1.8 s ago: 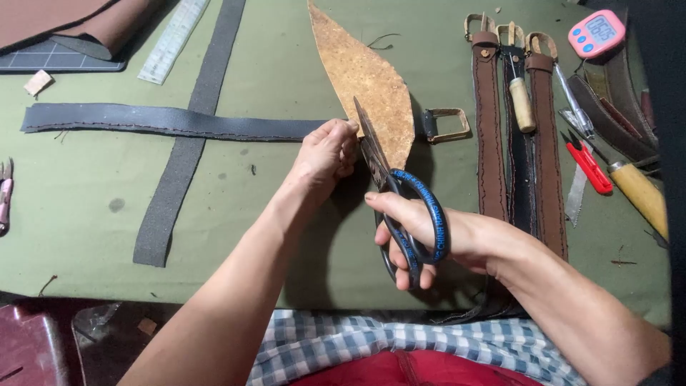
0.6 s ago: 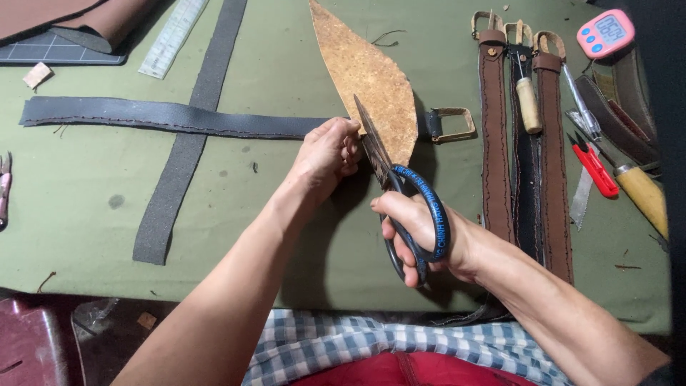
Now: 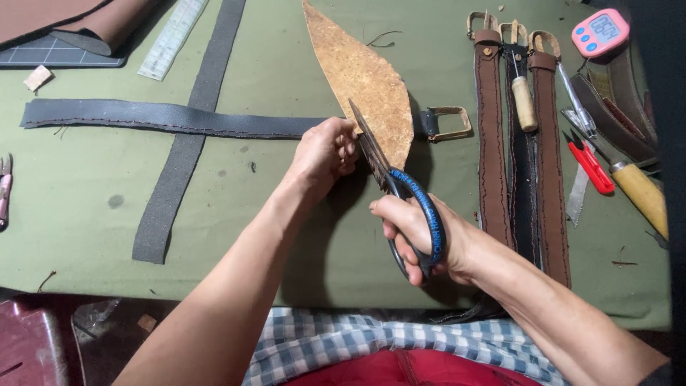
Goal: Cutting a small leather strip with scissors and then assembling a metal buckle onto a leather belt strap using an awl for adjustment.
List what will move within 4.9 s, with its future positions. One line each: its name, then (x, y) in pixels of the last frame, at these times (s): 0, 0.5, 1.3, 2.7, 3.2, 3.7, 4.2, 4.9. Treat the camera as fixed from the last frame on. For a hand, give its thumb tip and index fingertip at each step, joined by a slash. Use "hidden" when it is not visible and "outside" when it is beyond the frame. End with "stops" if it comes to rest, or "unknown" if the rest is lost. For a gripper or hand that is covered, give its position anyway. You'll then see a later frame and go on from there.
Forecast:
right hand: (376, 215)/(386, 238) (375, 213)/(385, 247) (376, 205)/(395, 238) (377, 204)/(393, 240) (375, 202)/(394, 240) (376, 201)/(403, 239) (379, 207)/(408, 244) (370, 202)/(394, 252)

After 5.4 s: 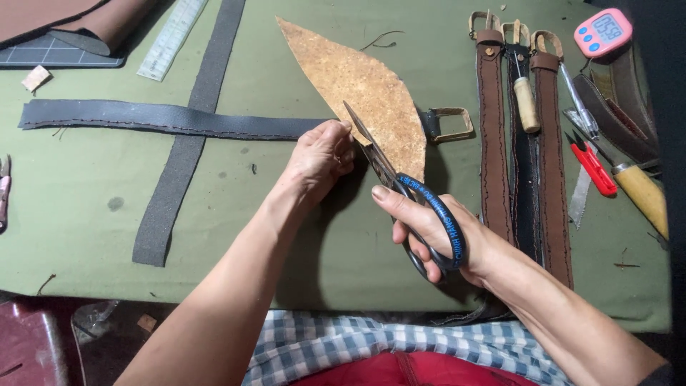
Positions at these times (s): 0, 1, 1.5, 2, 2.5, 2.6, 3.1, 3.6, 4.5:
blue-handled scissors: (396, 186) (400, 191) (410, 194) (408, 187) (400, 188) (398, 187) (396, 180) (396, 178) (451, 209)
large curved tan leather piece: (366, 93) (374, 84) (385, 66) (386, 82) (385, 82) (382, 80) (384, 83) (380, 86) (387, 98)
left hand: (352, 127)/(346, 137) (359, 121)/(356, 130) (360, 94)/(353, 107) (369, 108)/(359, 120) (366, 124)/(368, 144) (362, 123)/(364, 140) (366, 126)/(363, 146) (366, 124)/(363, 146) (361, 131)/(357, 144)
right hand: (376, 192)/(394, 246) (381, 208)/(398, 251) (405, 196)/(402, 263) (400, 171)/(396, 243) (377, 208)/(394, 245) (375, 207)/(395, 245) (373, 197)/(386, 240) (377, 198)/(395, 243) (458, 169)/(458, 273)

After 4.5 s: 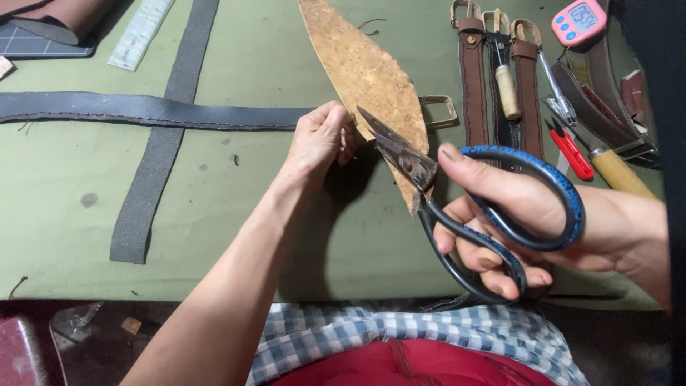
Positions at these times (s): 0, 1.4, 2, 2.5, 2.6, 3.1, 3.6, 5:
blue-handled scissors: (439, 193) (396, 180) (400, 185) (398, 189) (398, 190) (394, 180) (395, 180) (393, 189)
right hand: (445, 152)/(447, 256) (382, 217)/(396, 242) (400, 230)/(417, 253) (392, 233)/(419, 267) (393, 234)/(418, 262) (382, 216)/(396, 243) (385, 223)/(401, 245) (376, 225)/(398, 255)

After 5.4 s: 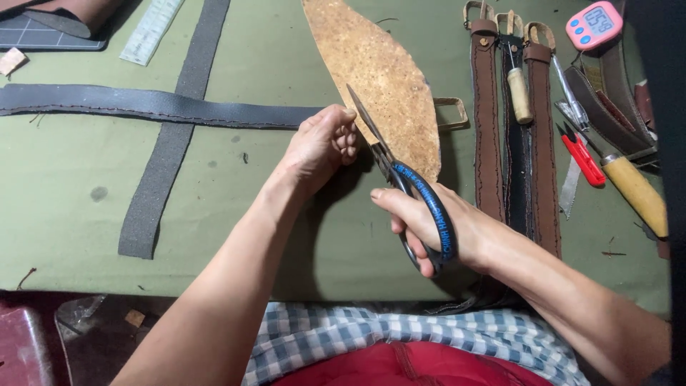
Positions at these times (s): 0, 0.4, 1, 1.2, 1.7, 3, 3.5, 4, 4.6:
blue-handled scissors: (396, 176) (398, 180) (394, 181) (391, 176) (428, 183) (410, 178) (404, 163) (391, 170) (386, 171)
large curved tan leather piece: (383, 80) (384, 78) (379, 75) (374, 70) (376, 63) (291, 50) (318, 65) (315, 82) (310, 87)
left hand: (355, 115)/(353, 125) (357, 115)/(357, 127) (340, 104)/(348, 113) (327, 89)/(348, 109) (335, 78)/(330, 99) (326, 72)/(330, 85) (354, 86)/(356, 98) (356, 94)/(347, 110) (349, 100)/(340, 115)
right hand: (374, 203)/(395, 238) (386, 215)/(404, 242) (380, 210)/(405, 244) (381, 210)/(403, 239) (418, 219)/(433, 245) (402, 184)/(402, 238) (397, 168)/(390, 219) (372, 218)/(395, 245) (373, 214)/(389, 238)

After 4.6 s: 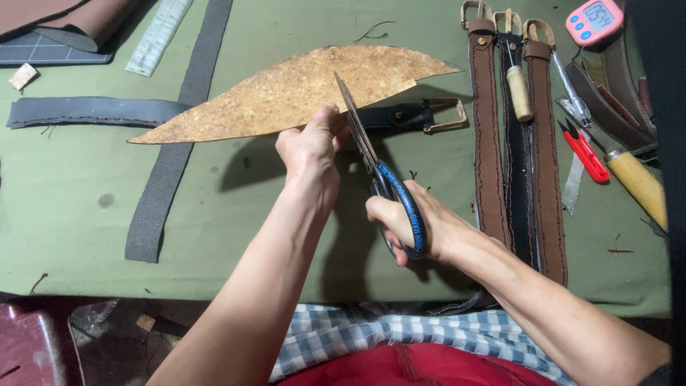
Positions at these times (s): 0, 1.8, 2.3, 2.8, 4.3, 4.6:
blue-handled scissors: (378, 172) (368, 182) (361, 196) (369, 199) (609, 185) (595, 186)
large curved tan leather piece: (302, 91) hidden hidden (114, 2) stops
small tan leather strip: hidden (381, 132) (381, 132) (381, 132) (390, 133) (393, 143)
right hand: (366, 214)/(383, 238) (362, 219)/(387, 238) (356, 234)/(377, 240) (360, 234)/(383, 238) (578, 208)/(610, 235) (567, 202)/(609, 231)

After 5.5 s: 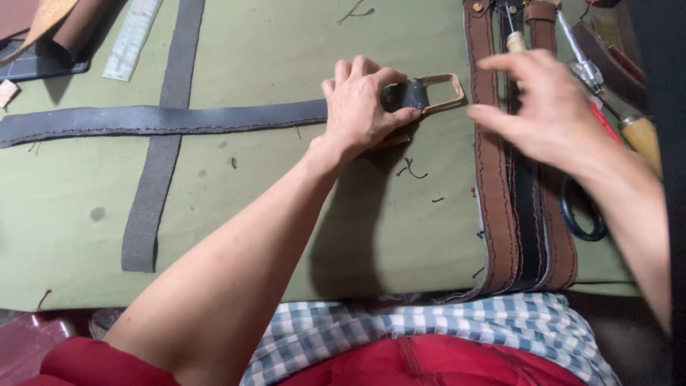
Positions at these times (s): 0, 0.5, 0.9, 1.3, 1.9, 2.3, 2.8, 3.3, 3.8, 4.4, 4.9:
right hand: (477, 114)/(485, 68) (429, 109)/(434, 73) (428, 111)/(433, 76) (426, 109)/(430, 80) (435, 112)/(447, 58) (440, 115)/(454, 65) (441, 111)/(449, 75) (443, 112)/(449, 82) (443, 112)/(449, 85) (444, 111)/(455, 84) (443, 114)/(460, 72)

